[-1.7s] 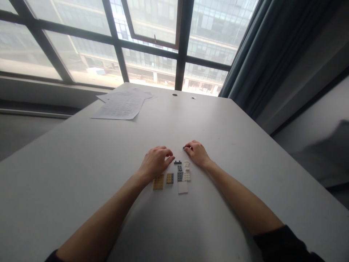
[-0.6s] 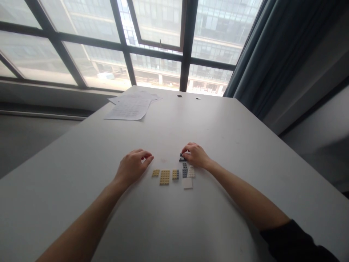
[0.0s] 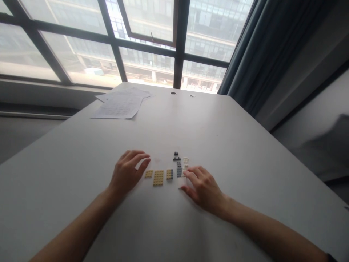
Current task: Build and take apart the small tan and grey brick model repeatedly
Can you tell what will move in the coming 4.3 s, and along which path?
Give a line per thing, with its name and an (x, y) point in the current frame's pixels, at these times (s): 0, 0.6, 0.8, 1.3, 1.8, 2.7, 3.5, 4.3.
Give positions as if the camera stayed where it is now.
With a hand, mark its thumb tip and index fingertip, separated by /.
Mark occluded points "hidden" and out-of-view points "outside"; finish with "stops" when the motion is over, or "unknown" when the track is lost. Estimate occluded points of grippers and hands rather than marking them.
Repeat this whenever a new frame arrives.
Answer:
grey and white plates: (181, 172) (184, 170) (197, 170) (215, 167) (231, 164) stops
white square tile: (182, 183) (182, 183) (182, 183) (182, 183) (182, 183) (186, 182) (237, 176) hidden
left hand: (148, 161)/(149, 159) (155, 178)/(157, 175) (156, 177)/(157, 176) (156, 177)/(156, 177) (155, 177)/(156, 177) (156, 178)/(156, 178) (155, 178)/(156, 178) (153, 176)/(155, 175)
right hand: (184, 187)/(183, 174) (177, 194)/(180, 179) (193, 190)/(193, 177) (213, 184)/(210, 174) (233, 174)/(228, 169) (183, 213)/(183, 190) (240, 187)/(237, 179) (227, 180)/(225, 170)

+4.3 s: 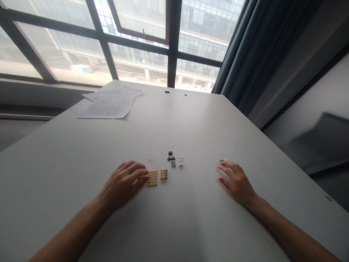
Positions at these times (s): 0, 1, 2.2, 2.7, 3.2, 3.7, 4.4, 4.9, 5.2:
small white bricks: (181, 162) (181, 162) (181, 162) (181, 162) (181, 162) (180, 162) (182, 162) (206, 150) (221, 152)
tan and grey plates: (164, 175) (170, 175) (215, 164) stops
large tan plate: (153, 178) (156, 179) (210, 166) stops
left hand: (146, 177)/(148, 176) (151, 219)/(158, 180) (218, 191)/(211, 163) (209, 186)/(203, 164) (166, 167)/(171, 163) (170, 176)/(176, 164) (172, 181)/(177, 167) (196, 169)/(194, 159) (210, 160)/(206, 155)
right hand: (220, 178)/(218, 168) (165, 202)/(166, 178) (218, 171)/(215, 164) (210, 180)/(207, 170) (198, 170)/(193, 164) (184, 163)/(178, 161) (187, 166)/(180, 165) (209, 151)/(205, 150) (226, 155)/(221, 153)

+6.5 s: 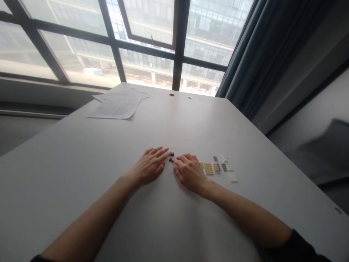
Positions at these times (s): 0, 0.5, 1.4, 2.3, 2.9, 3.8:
small black brick: (172, 154) (177, 150) (213, 149) stops
black T-shaped brick: (171, 160) (187, 156) (217, 153) stops
left hand: (162, 163)/(172, 154) (171, 156)/(178, 150) (207, 153)/(211, 145) (172, 151)/(175, 145) (117, 141)/(122, 125) (146, 228)/(161, 199)
right hand: (175, 168)/(172, 162) (187, 161)/(187, 159) (220, 154)/(217, 152) (221, 157)/(218, 155) (264, 146)/(249, 136) (200, 218)/(192, 192)

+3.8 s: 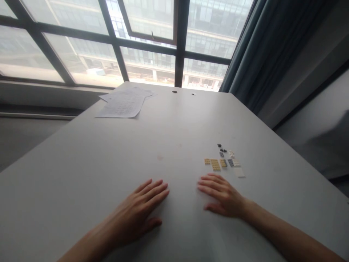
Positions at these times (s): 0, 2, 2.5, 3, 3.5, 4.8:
pile of mixed bricks: hidden hidden hidden (92, 198) (119, 175) (121, 168)

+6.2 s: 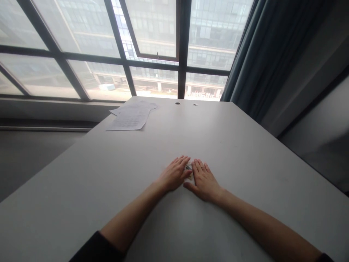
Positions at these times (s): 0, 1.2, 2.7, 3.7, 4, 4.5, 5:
pile of mixed bricks: (189, 171) (182, 166) stops
narrow tan brick: hidden hidden (182, 180) (181, 181) (175, 181) (164, 188) (165, 190)
left hand: (190, 171)/(190, 158) (172, 175)/(174, 170) (181, 181)/(181, 176) (180, 185)/(181, 180) (173, 185)/(175, 179) (163, 191)/(165, 186) (162, 193)/(165, 186)
right hand: (184, 184)/(192, 162) (194, 176)/(189, 170) (183, 181)/(181, 186) (183, 183)/(181, 184) (187, 183)/(182, 180) (185, 175)/(182, 169) (173, 173)/(171, 169)

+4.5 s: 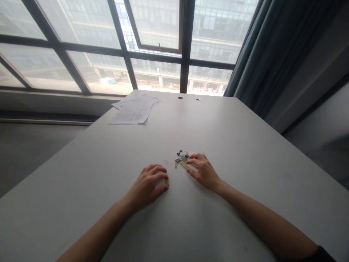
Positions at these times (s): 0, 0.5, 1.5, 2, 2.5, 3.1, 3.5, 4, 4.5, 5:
thin tan brick: (176, 165) (174, 166) (169, 169) (168, 173) (167, 174) (158, 173) hidden hidden hidden hidden
left hand: (166, 185)/(168, 180) (165, 187)/(168, 180) (167, 178)/(168, 171) (168, 179)/(168, 172) (166, 178)/(168, 172) (157, 175)/(161, 170) (163, 186)/(166, 181) (163, 185)/(165, 182) (164, 183)/(167, 181) (162, 177)/(165, 172)
right hand: (188, 169)/(185, 164) (176, 167)/(173, 163) (172, 170)/(168, 167) (168, 178)/(170, 171) (167, 176)/(170, 174) (170, 187)/(167, 179) (172, 186)/(166, 186) (171, 186)/(169, 184) (171, 186)/(170, 183) (186, 172)/(185, 167)

